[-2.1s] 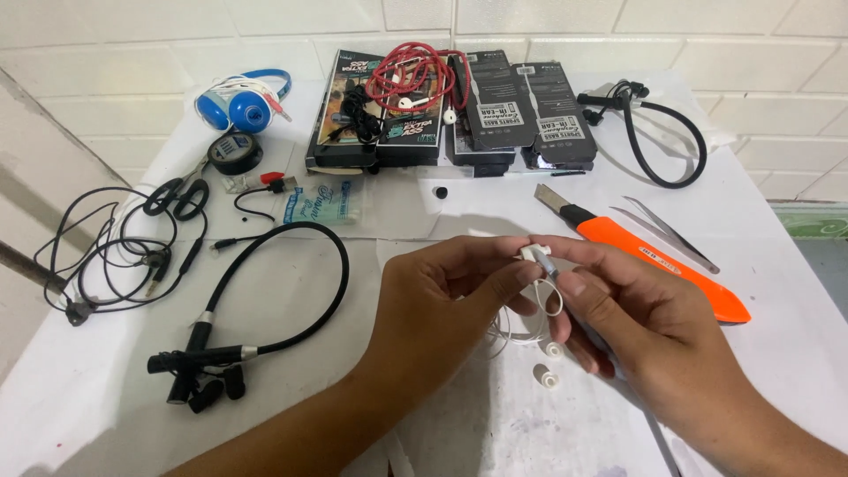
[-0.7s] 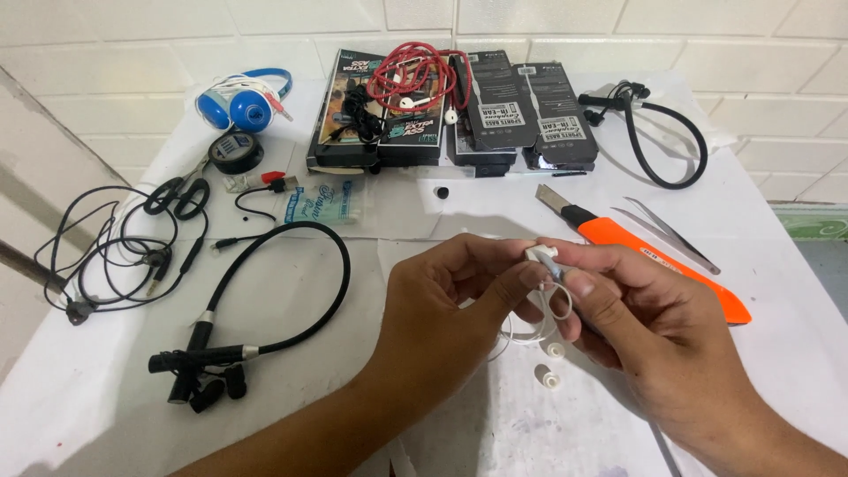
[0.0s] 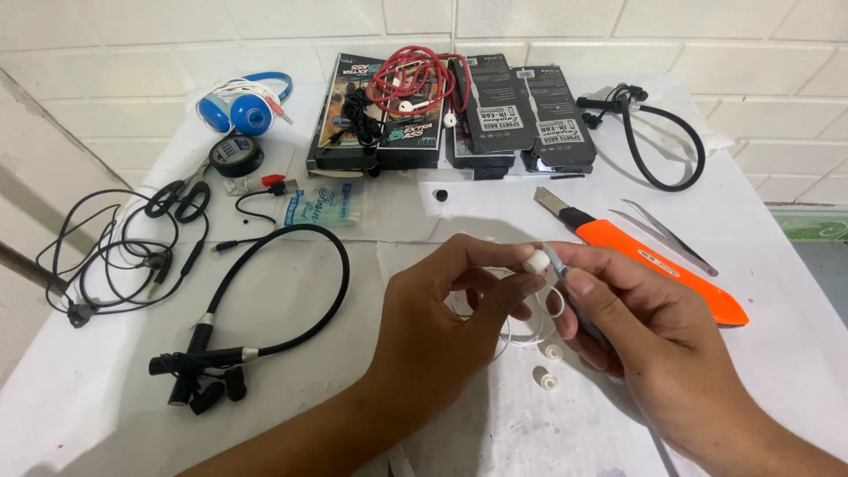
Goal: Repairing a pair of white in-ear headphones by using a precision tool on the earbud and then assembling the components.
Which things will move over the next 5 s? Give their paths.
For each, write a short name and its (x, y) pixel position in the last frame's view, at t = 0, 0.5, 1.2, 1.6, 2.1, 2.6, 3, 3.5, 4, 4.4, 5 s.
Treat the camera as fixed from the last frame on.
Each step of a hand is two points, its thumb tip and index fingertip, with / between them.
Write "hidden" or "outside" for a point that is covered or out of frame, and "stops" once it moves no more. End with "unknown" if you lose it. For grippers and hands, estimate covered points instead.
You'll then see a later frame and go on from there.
left hand: (530, 282)/(530, 261) (522, 268)/(518, 252) (524, 274)/(520, 253) (523, 275)/(521, 256) (526, 273)/(517, 252) (525, 275)/(519, 253) (522, 275)/(518, 255) (520, 273)/(516, 252) (521, 272)/(514, 252) (519, 273)/(515, 256) (519, 276)/(520, 259)

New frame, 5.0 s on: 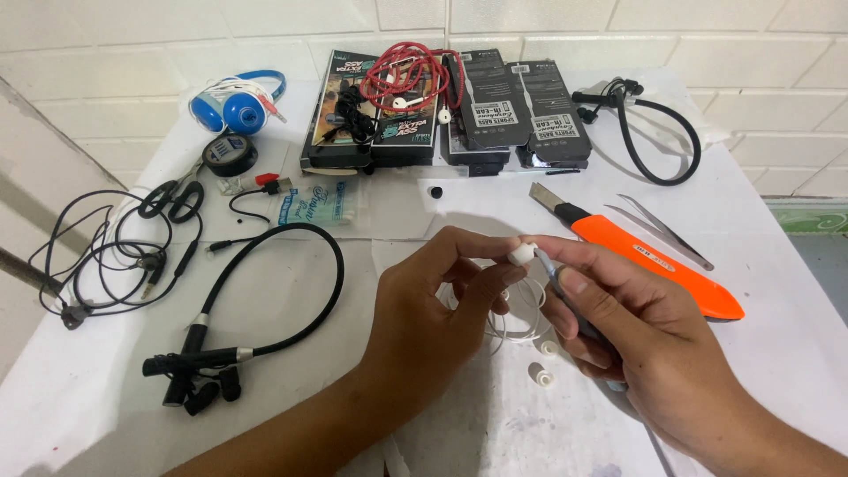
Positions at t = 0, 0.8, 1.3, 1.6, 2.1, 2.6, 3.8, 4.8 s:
left hand: (512, 272)/(513, 255) (512, 271)/(514, 254) (513, 273)/(514, 254) (514, 273)/(511, 254) (513, 275)/(519, 258) (517, 273)/(513, 255) (529, 280)/(517, 254) (521, 263)/(524, 263)

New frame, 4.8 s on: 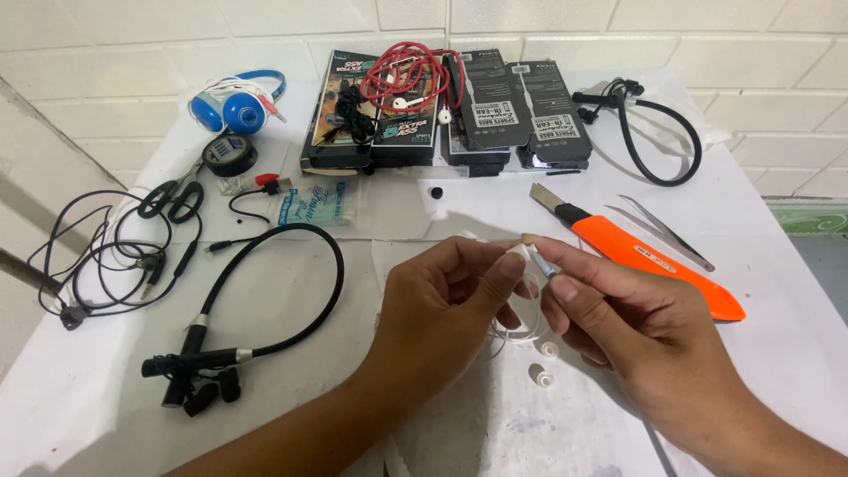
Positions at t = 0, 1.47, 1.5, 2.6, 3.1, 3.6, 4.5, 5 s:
grey precision knife tool: (574, 314) (568, 313) (568, 313) (575, 297) (582, 296) (599, 300) stops
left hand: (522, 264)/(525, 263) (506, 259)/(513, 238) (506, 259)/(513, 238) (501, 258)/(515, 230) (502, 259)/(513, 232) (505, 257)/(517, 236) (507, 265)/(515, 241) (510, 266)/(517, 240)
right hand: (564, 291)/(531, 243) (562, 286)/(517, 242) (561, 286)/(517, 243) (563, 289)/(523, 246) (561, 294)/(527, 258) (553, 293)/(540, 272) (553, 292)/(547, 280) (555, 295)/(544, 270)

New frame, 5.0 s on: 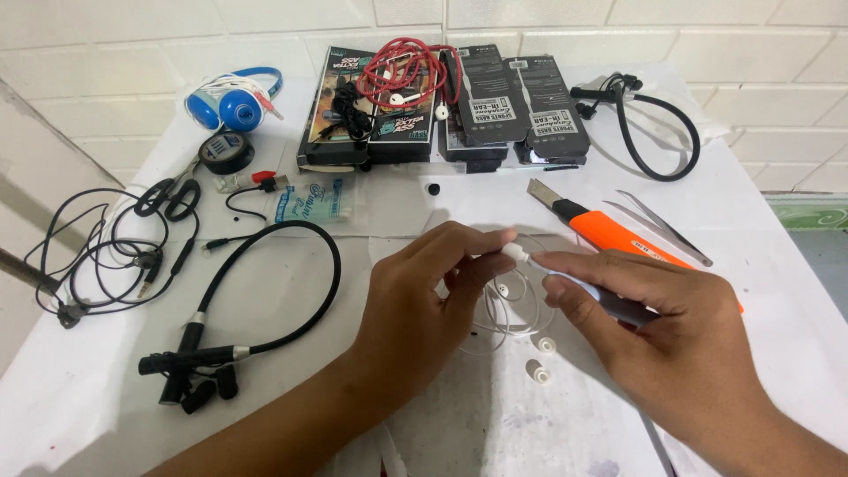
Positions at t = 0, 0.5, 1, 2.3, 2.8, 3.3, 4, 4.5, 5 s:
right hand: (552, 290)/(541, 265) (550, 291)/(541, 263) (551, 294)/(539, 264) (557, 284)/(528, 253) (557, 285)/(527, 254) (561, 282)/(526, 256) (561, 282)/(527, 257) (559, 284)/(525, 256) (560, 282)/(525, 249)

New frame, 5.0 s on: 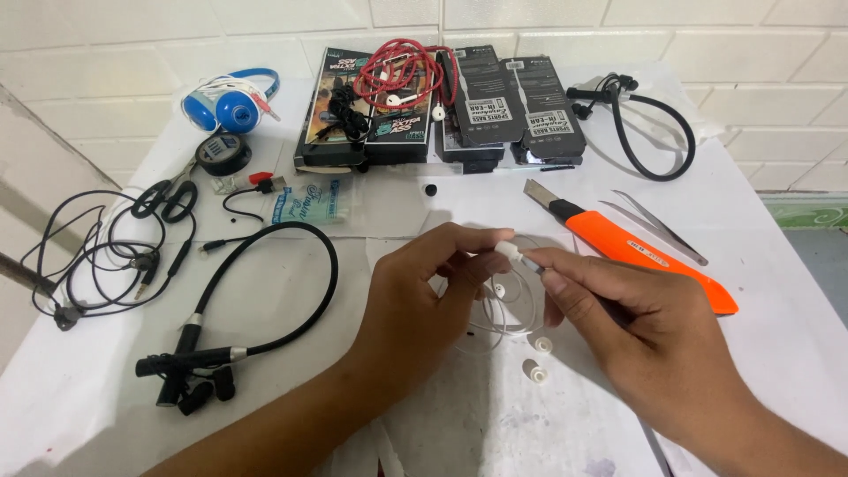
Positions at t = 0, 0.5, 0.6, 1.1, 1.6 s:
grey precision knife tool: (596, 299) (592, 295) (592, 295) (581, 292) (581, 287)
left hand: (494, 260)/(509, 237) (487, 249)/(497, 226) (487, 250)/(496, 225) (496, 258)/(505, 233) (494, 259)/(508, 235)

